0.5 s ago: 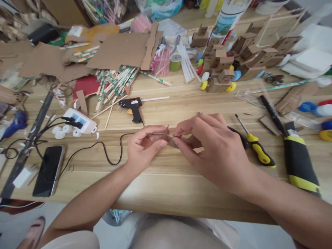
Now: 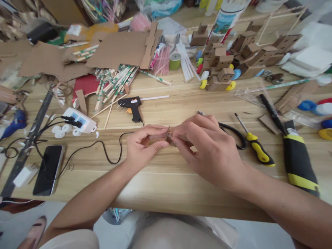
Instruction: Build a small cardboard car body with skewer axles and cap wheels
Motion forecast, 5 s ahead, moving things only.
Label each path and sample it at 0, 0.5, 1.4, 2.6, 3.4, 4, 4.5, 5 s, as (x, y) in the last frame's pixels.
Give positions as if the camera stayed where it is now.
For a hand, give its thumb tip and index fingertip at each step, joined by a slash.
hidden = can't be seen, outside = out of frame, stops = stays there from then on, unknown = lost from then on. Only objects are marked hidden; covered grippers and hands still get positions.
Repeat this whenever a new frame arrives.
small folded cardboard strip: (171, 137) (167, 135) (167, 138) (175, 156) (169, 154) (168, 151) (173, 151) (176, 152)
left hand: (171, 144)/(165, 134) (171, 144)/(164, 133) (166, 135)/(164, 135) (169, 138)/(167, 142) (165, 136)/(165, 141) (164, 135)/(161, 140) (161, 138)/(164, 142) (159, 140)/(160, 147)
right hand: (176, 132)/(174, 143) (170, 132)/(170, 140) (169, 133)/(168, 141) (172, 139)/(170, 146) (169, 141)/(169, 143) (166, 139)/(167, 146) (164, 141)/(166, 140) (161, 146)/(166, 141)

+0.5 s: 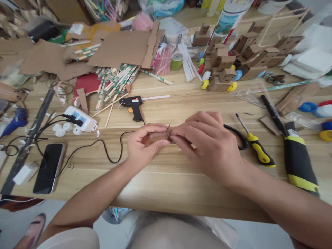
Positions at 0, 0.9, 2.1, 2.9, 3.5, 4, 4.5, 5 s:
small folded cardboard strip: (169, 135) (169, 137) (177, 155) (171, 154) (169, 151) (174, 151) (178, 152) (179, 144)
short pale pink straw: hidden hidden (177, 151) (173, 152) (171, 150) (176, 149) (180, 149) (180, 140)
left hand: (173, 143)/(166, 132) (167, 134)/(165, 135) (171, 137)/(168, 142) (167, 135)/(166, 140) (166, 134)/(162, 140) (163, 138)/(166, 142) (160, 139)/(162, 147) (165, 137)/(164, 141)
right hand: (172, 131)/(172, 139) (171, 132)/(170, 141) (174, 138)/(171, 145) (170, 140)/(171, 142) (168, 139)/(168, 145) (165, 140)/(167, 140) (163, 145)/(168, 140) (166, 146)/(170, 136)

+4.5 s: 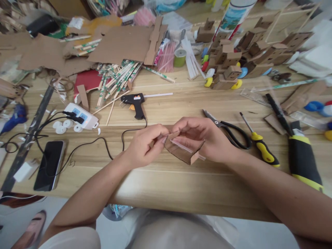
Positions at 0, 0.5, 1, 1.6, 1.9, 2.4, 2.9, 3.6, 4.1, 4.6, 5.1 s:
small folded cardboard strip: (182, 150) (183, 142) (182, 147) (185, 150) (187, 151) (191, 153) (189, 151) (187, 153) (186, 154) (173, 129) (174, 126)
short pale pink straw: (185, 148) (184, 139) (184, 145) (187, 148) (190, 151) (192, 151) (189, 148) (188, 151) (186, 152) (174, 126) (174, 123)
left hand: (163, 137)/(165, 145) (168, 135)/(167, 139) (175, 139)/(165, 141) (171, 136)/(168, 143) (177, 138)/(170, 144) (177, 139)/(171, 145) (166, 139)/(173, 145) (165, 139)/(172, 148) (163, 139)/(171, 146) (155, 127)/(160, 134) (165, 125)/(160, 125)
right hand: (167, 144)/(171, 138) (171, 144)/(174, 135) (170, 146)/(174, 136) (173, 143)/(174, 141) (175, 145)/(176, 141) (177, 146)/(180, 140) (172, 147)/(178, 139) (169, 148)/(174, 142) (172, 145)/(174, 142) (188, 118)/(193, 119) (188, 121)/(189, 125)

